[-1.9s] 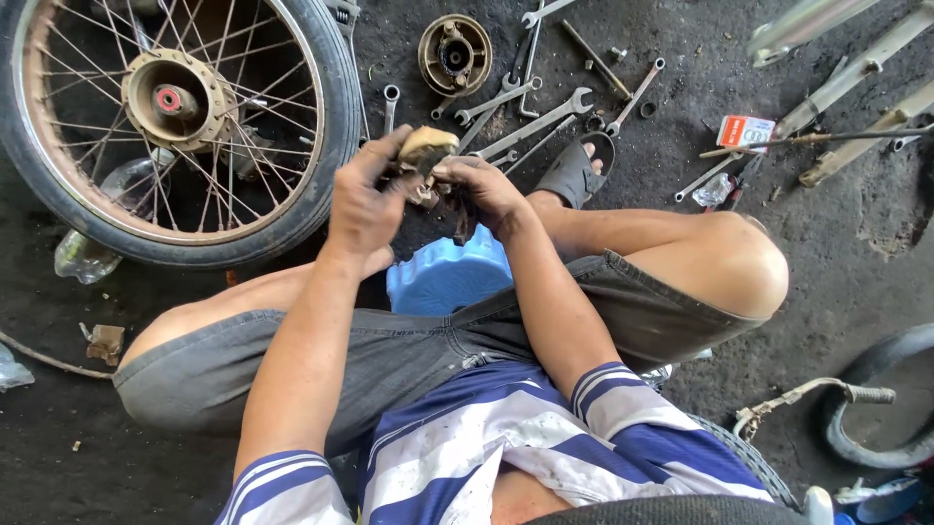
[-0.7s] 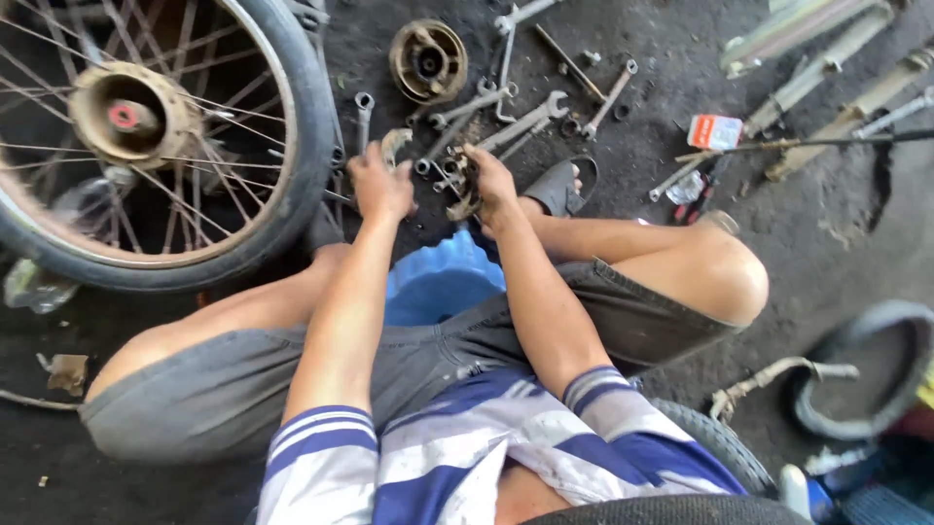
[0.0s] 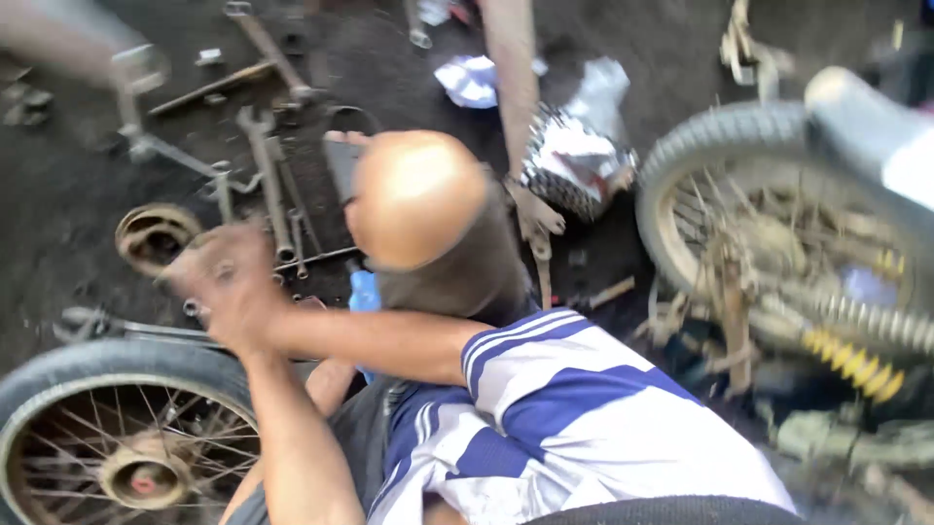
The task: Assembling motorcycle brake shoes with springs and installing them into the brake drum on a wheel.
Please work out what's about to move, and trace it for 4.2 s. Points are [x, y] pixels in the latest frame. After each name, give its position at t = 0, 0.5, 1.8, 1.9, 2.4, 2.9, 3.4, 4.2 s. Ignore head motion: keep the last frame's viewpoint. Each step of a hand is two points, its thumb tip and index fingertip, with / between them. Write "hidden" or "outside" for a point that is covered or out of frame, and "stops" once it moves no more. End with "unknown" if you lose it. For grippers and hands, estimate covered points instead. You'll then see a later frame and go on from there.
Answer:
red and black pliers: outside outside [283, 310] [166, 349] [137, 509] [226, 401] [237, 399] [233, 411]
small brake spring: hidden hidden hidden hidden [152, 468] [148, 471] [137, 498] [154, 495]
left hand: [253, 286]/[247, 284] [234, 280]/[230, 284] [380, 404]/[331, 378] [299, 415]/[300, 421] outside [265, 478]/[259, 476] [274, 456]/[253, 449] [258, 457]/[253, 451]
right hand: [178, 270]/[196, 265] [514, 111]/[519, 99] [306, 472]/[323, 447] [207, 513]/[178, 482] [163, 473]/[69, 443] [168, 467]/[90, 438] [168, 501]/[119, 481] [173, 503]/[164, 479]

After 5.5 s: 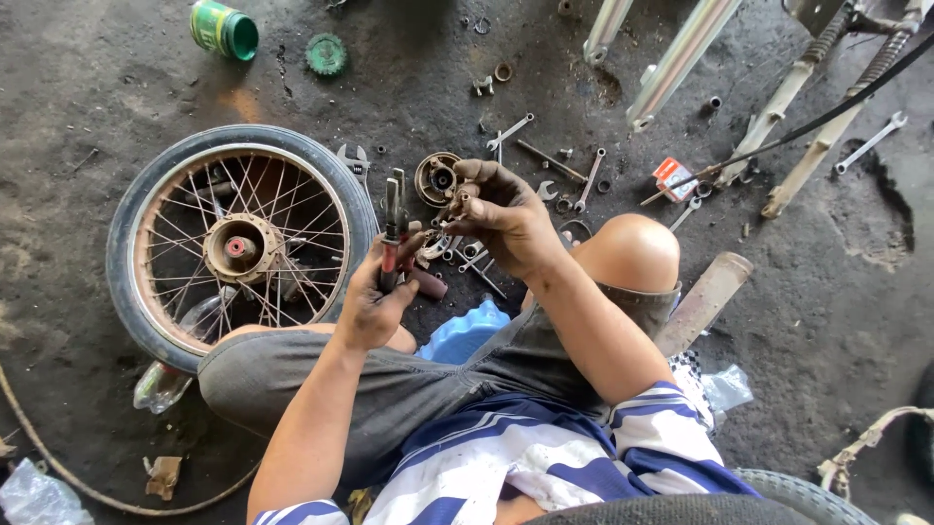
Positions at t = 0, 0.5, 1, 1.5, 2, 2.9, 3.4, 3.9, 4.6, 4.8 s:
curved brake shoe: [435, 242] [435, 242] [435, 242] [435, 242] [435, 242] [435, 242] [445, 232] [468, 229] [461, 253] [457, 268]
red and black pliers: [391, 233] [420, 234] [436, 241] [433, 247] [457, 277] [520, 267] stops
small brake spring: [460, 204] [459, 200] [456, 196] [453, 199] [577, 130] hidden hidden hidden [433, 240] [427, 248]
left hand: [417, 286]/[425, 239] [422, 289]/[440, 259] [444, 298]/[461, 270] [436, 284]/[453, 283] [456, 290]/[444, 295] [396, 246]/[405, 240] [444, 246]/[445, 242] [444, 218]/[444, 215] [421, 235]/[429, 234] [414, 244]/[420, 246]
right hand: [464, 202]/[462, 172] [483, 194]/[483, 182] [457, 205]/[468, 201] [448, 211]/[462, 210] [588, 134]/[596, 135] [464, 236]/[471, 220] [454, 243]/[460, 231] [471, 209]/[473, 221] [469, 223]/[447, 239] [462, 237]/[443, 254]

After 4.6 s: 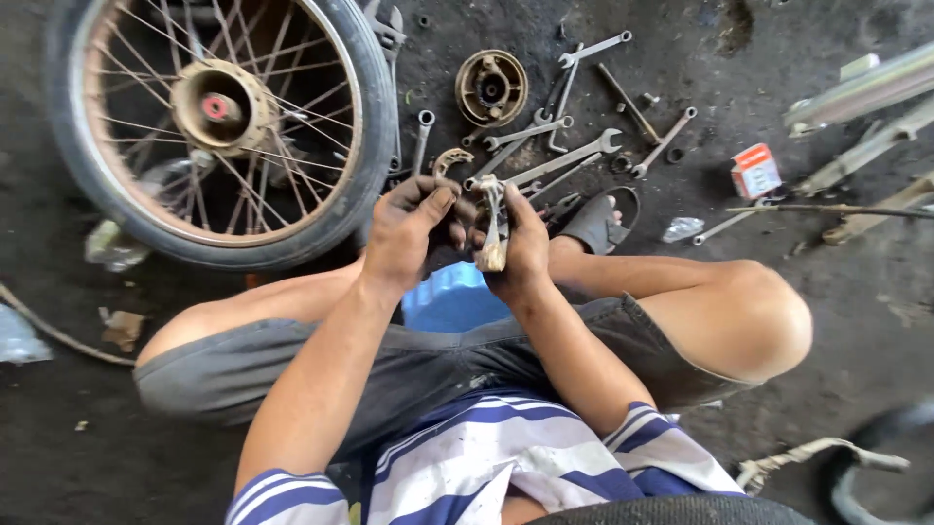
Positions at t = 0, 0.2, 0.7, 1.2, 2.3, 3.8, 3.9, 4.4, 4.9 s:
curved brake shoe: [451, 157] [451, 157] [451, 157] [451, 157] [451, 157] [489, 216] [490, 219] [486, 217] [461, 192]
curved brake shoe: [492, 226] [480, 242] [467, 254] [467, 257] [556, 179] [504, 286] [506, 287] [503, 286] [467, 296]
small brake spring: [463, 200] [453, 213] [461, 234] [461, 235] hidden hidden hidden hidden hidden
left hand: [450, 190]/[459, 189] [440, 204]/[446, 206] [460, 236]/[453, 234] [459, 238]/[452, 236] [457, 129]/[451, 120] [471, 280]/[467, 253] [477, 285]/[473, 258] [470, 284]/[465, 257] [450, 260]/[447, 234]
right hand: [510, 184]/[477, 194] [497, 199]/[467, 212] [488, 213]/[465, 207] [489, 216]/[465, 208] [568, 163]/[586, 142] [495, 245]/[505, 210] [497, 244]/[506, 211] [493, 244]/[498, 209] [481, 244]/[487, 196]

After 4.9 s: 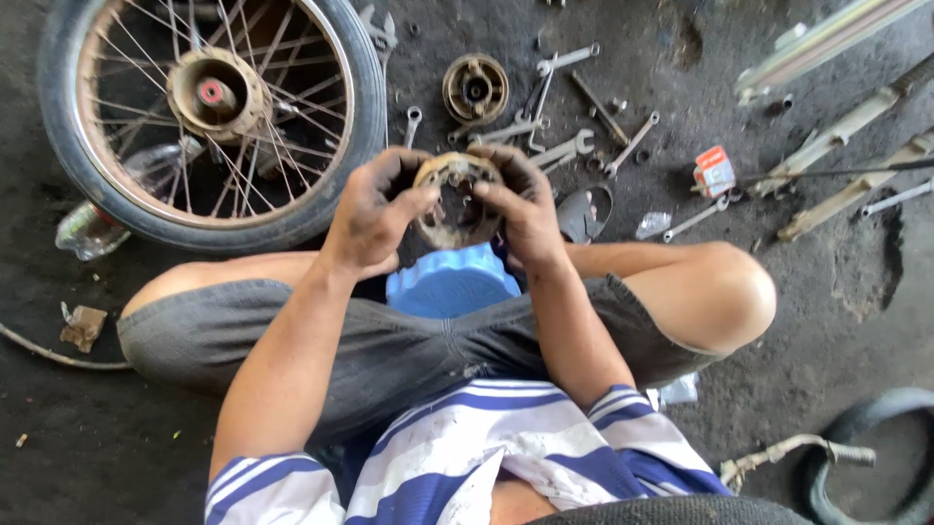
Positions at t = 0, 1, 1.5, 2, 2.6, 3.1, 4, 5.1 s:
curved brake shoe: [450, 166] [557, 76] [551, 59] [569, 107] [572, 108] [570, 99] [546, 114] [489, 107]
curved brake shoe: [460, 233] [614, 61] [620, 83] [626, 134] [625, 139] [616, 129] [616, 126] [554, 107]
small brake spring: hidden hidden [573, 134] [596, 164] [595, 166] [582, 163] hidden hidden
left hand: [444, 193]/[441, 171] [427, 163]/[425, 164] [564, 143]/[566, 127] [596, 173]/[597, 160] [594, 173]/[593, 161] [583, 163]/[583, 152] [554, 137]/[547, 109] [508, 121]/[492, 108]
right hand: [473, 183]/[478, 140] [599, 67]/[621, 41] [621, 40]/[625, 24] [626, 84]/[621, 67] [625, 84]/[621, 69] [615, 85]/[615, 59] [595, 132]/[610, 48] [518, 160]/[544, 124]

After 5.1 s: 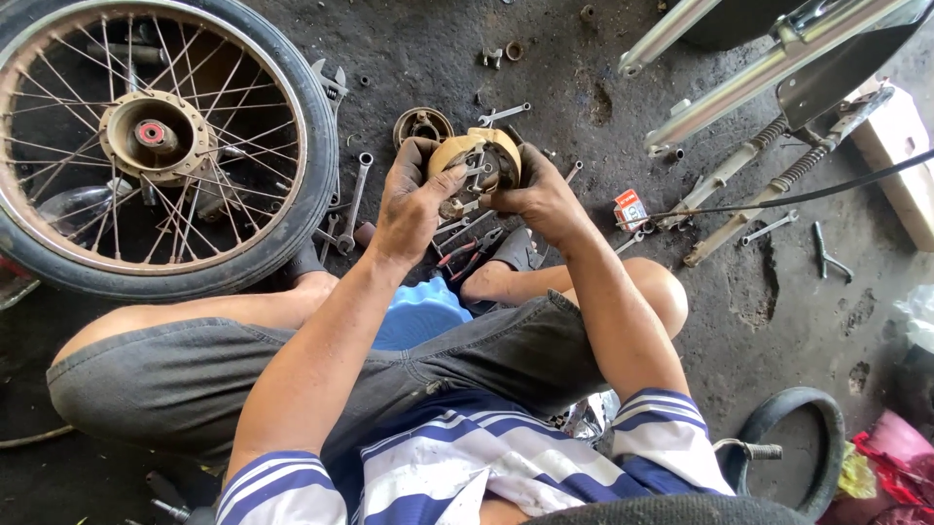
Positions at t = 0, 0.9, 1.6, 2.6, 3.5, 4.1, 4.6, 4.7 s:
curved brake shoe: [452, 153] [450, 178] [442, 184] [445, 196] [445, 163] [444, 188] [460, 193] [465, 191]
curved brake shoe: [505, 155] [500, 166] [495, 173] [496, 191] [508, 162] [509, 194] stops
left hand: [470, 166]/[455, 154] [428, 155]/[447, 159] [426, 167]/[439, 175] [430, 178]/[441, 183] [435, 141]/[440, 148] [438, 151]/[444, 158] [455, 144]/[459, 162] [467, 147]/[469, 168]
right hand: [477, 200]/[497, 169] [497, 183]/[479, 123] [484, 194]/[475, 127] [472, 220]/[466, 146] [486, 172]/[495, 131] [498, 170]/[486, 148] [509, 171]/[491, 147] [508, 176]/[491, 149]

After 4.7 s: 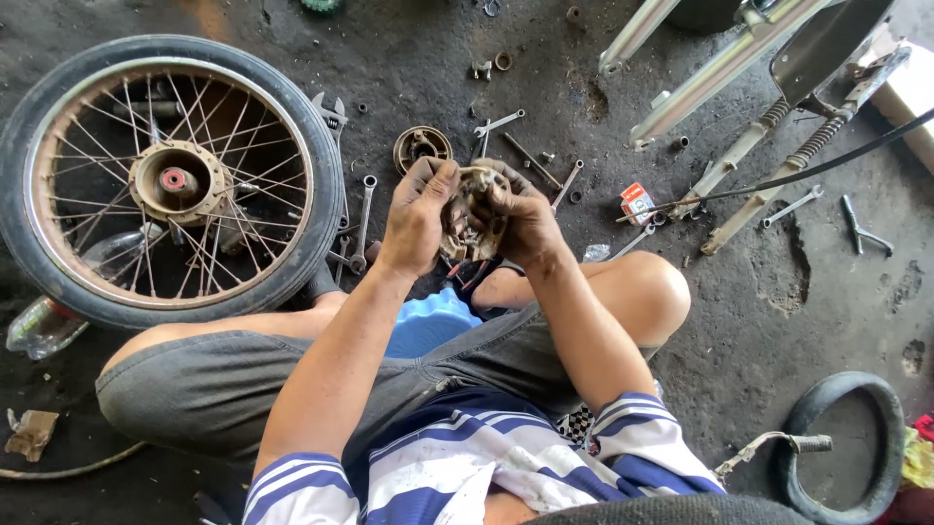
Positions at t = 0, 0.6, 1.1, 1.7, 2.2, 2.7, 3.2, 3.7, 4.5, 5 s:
curved brake shoe: [452, 204] [463, 211] [453, 189] [434, 113] [422, 139] [421, 144] [411, 148] [410, 160] [411, 172] [406, 169]
curved brake shoe: [493, 209] [493, 210] [490, 183] [455, 121] [444, 152] [441, 155] [433, 156] [440, 153] [432, 166] [421, 168]
round brake backing plate: [422, 152] [422, 152] [422, 152] [422, 152] [422, 152] [422, 152] [417, 150] [427, 144] [436, 165] [432, 167]
left hand: [450, 162]/[455, 182] [476, 153]/[474, 181] [455, 135]/[454, 148] [444, 123]/[432, 126] [430, 150]/[422, 152] [428, 149]/[418, 152] [418, 154]/[410, 158] [411, 153]/[406, 154] [415, 164]/[410, 162] [414, 141]/[412, 151]
right hand: [491, 186]/[475, 161] [487, 189]/[477, 167] [480, 183]/[484, 147] [457, 111]/[452, 82] [441, 149]/[442, 127] [447, 146]/[446, 126] [433, 142]/[438, 128] [432, 144]/[447, 125] [422, 159]/[440, 162] [411, 161]/[435, 160]

